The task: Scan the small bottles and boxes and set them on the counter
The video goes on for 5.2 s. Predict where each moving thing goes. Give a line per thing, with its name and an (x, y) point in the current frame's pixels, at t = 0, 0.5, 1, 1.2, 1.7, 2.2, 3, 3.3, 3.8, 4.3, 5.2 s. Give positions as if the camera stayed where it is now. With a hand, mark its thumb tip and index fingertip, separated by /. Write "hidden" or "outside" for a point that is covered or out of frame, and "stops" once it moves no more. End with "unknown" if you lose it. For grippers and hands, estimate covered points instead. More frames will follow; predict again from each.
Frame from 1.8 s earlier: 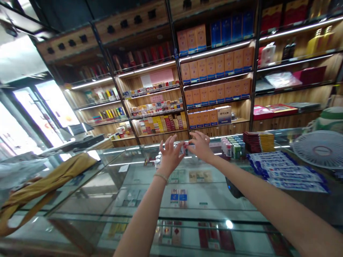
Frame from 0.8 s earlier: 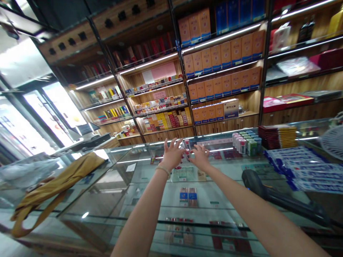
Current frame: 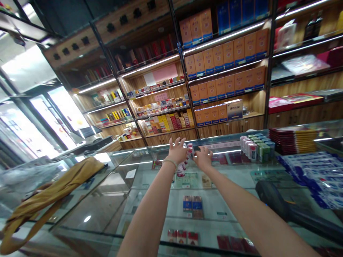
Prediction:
small pink-and-white bottle: (252, 152) (252, 152) (252, 152) (252, 152) (252, 152) (252, 152) (252, 152) (252, 152) (252, 152) (251, 145) (254, 144)
left hand: (187, 153)/(191, 150) (187, 152)/(190, 150) (188, 153)/(190, 148) (189, 153)/(189, 147) (189, 151)/(189, 142) (207, 143)/(208, 134) (240, 137)/(240, 129) (244, 136)/(244, 128) (245, 146)/(247, 136) (247, 149)/(251, 141) (252, 143)/(251, 140)
right hand: (195, 157)/(195, 156) (194, 156)/(195, 154) (195, 155)/(195, 151) (195, 154)/(199, 144) (197, 151)/(200, 139) (220, 143)/(217, 135) (268, 138)/(262, 129) (262, 139)/(257, 130) (256, 145)/(253, 135) (257, 146)/(253, 140) (260, 140)/(255, 139)

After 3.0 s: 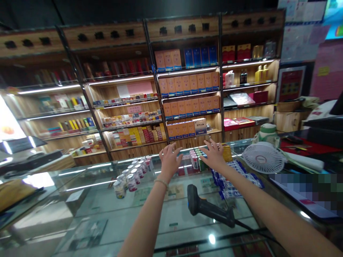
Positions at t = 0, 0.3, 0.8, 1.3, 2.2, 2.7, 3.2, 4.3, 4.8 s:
left hand: (181, 155)/(182, 149) (185, 154)/(186, 148) (189, 162)/(191, 154) (191, 165)/(194, 157) (191, 160)/(191, 157) (191, 167)/(190, 162) (189, 171)/(188, 166) (187, 170)/(187, 166) (186, 170)/(186, 166)
right hand: (201, 155)/(199, 149) (199, 156)/(197, 149) (197, 161)/(196, 153) (197, 162)/(196, 157) (196, 157)/(195, 156) (195, 163)/(194, 163) (198, 160)/(197, 157) (202, 164)/(201, 161) (201, 194)/(201, 177)

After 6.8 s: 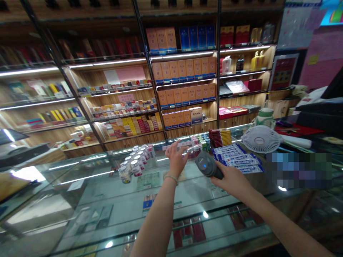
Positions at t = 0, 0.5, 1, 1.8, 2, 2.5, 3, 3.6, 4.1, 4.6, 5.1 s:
small pink-and-white bottle: (194, 148) (194, 148) (194, 148) (194, 145) (193, 145) (192, 146) (195, 147) (186, 147) (159, 158) (147, 166) (149, 170)
black handheld barcode scanner: (214, 170) (210, 176) (209, 181) (212, 184) stops
left hand: (188, 152)/(188, 149) (188, 152)/(187, 149) (188, 153)/(187, 149) (187, 151)/(186, 147) (188, 151)/(187, 148) (189, 152)/(187, 149) (193, 154)/(191, 152) (186, 154)/(185, 151) (160, 168)/(157, 165) (148, 174)/(143, 158) (146, 173)/(145, 165)
right hand: (213, 177)/(210, 168) (208, 180)/(209, 173) (204, 188)/(205, 175) (204, 151)/(202, 141) (202, 151)/(199, 141) (198, 146)/(195, 140) (198, 144)/(199, 143) (190, 143)/(191, 140) (159, 155)/(162, 153) (148, 160)/(151, 160) (148, 167)/(151, 166)

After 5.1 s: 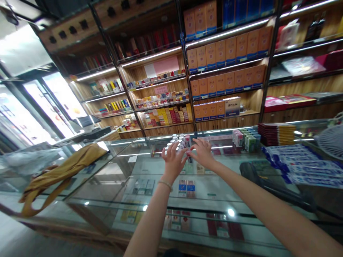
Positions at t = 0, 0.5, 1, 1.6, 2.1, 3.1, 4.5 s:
small pink-and-white bottle: (189, 154) (190, 155) (189, 154) (187, 149) (187, 145) (187, 143) (184, 141)
left hand: (187, 157)/(187, 150) (186, 157)/(187, 151) (187, 157)/(187, 151) (187, 155)/(187, 144) (185, 151)/(186, 142) (187, 148)/(186, 140) (186, 145)/(184, 134)
right hand: (189, 152)/(191, 151) (193, 161)/(195, 155) (191, 159)/(192, 158) (191, 152)/(191, 151) (190, 150)/(190, 148) (190, 148)/(191, 147) (189, 148)/(191, 133)

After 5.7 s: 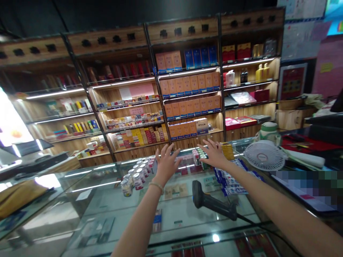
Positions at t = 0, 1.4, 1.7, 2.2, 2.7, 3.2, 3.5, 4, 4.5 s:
left hand: (180, 158)/(180, 150) (194, 161)/(195, 152) (195, 162)/(196, 154) (194, 161)/(193, 154) (195, 159)/(194, 158) (196, 161)/(195, 161) (196, 162)/(196, 162) (194, 163)/(194, 161) (193, 167)/(192, 164)
right hand: (201, 159)/(198, 146) (198, 159)/(197, 152) (198, 160)/(197, 153) (199, 160)/(197, 155) (199, 160)/(197, 156) (198, 158)/(198, 156) (198, 158)/(199, 159) (197, 160)/(198, 160) (196, 163)/(197, 163)

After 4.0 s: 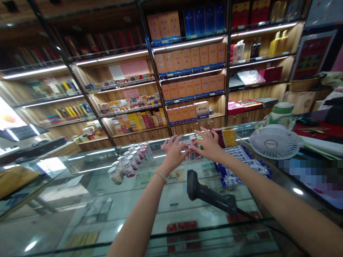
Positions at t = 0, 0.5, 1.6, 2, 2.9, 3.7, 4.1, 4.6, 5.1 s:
black handheld barcode scanner: (207, 195) (207, 195) (207, 195) (207, 195) (206, 191) (208, 190) (212, 186) (210, 184) (208, 182)
left hand: (189, 150)/(189, 149) (187, 155)/(187, 152) (184, 158)/(183, 154) stops
right hand: (193, 147)/(194, 147) (191, 151)/(192, 151) (199, 152)/(199, 149) (199, 152)/(197, 148) (197, 196)/(201, 181) (203, 204)/(200, 191) (207, 200)/(207, 185) (207, 193)/(207, 185) (204, 187)/(207, 179)

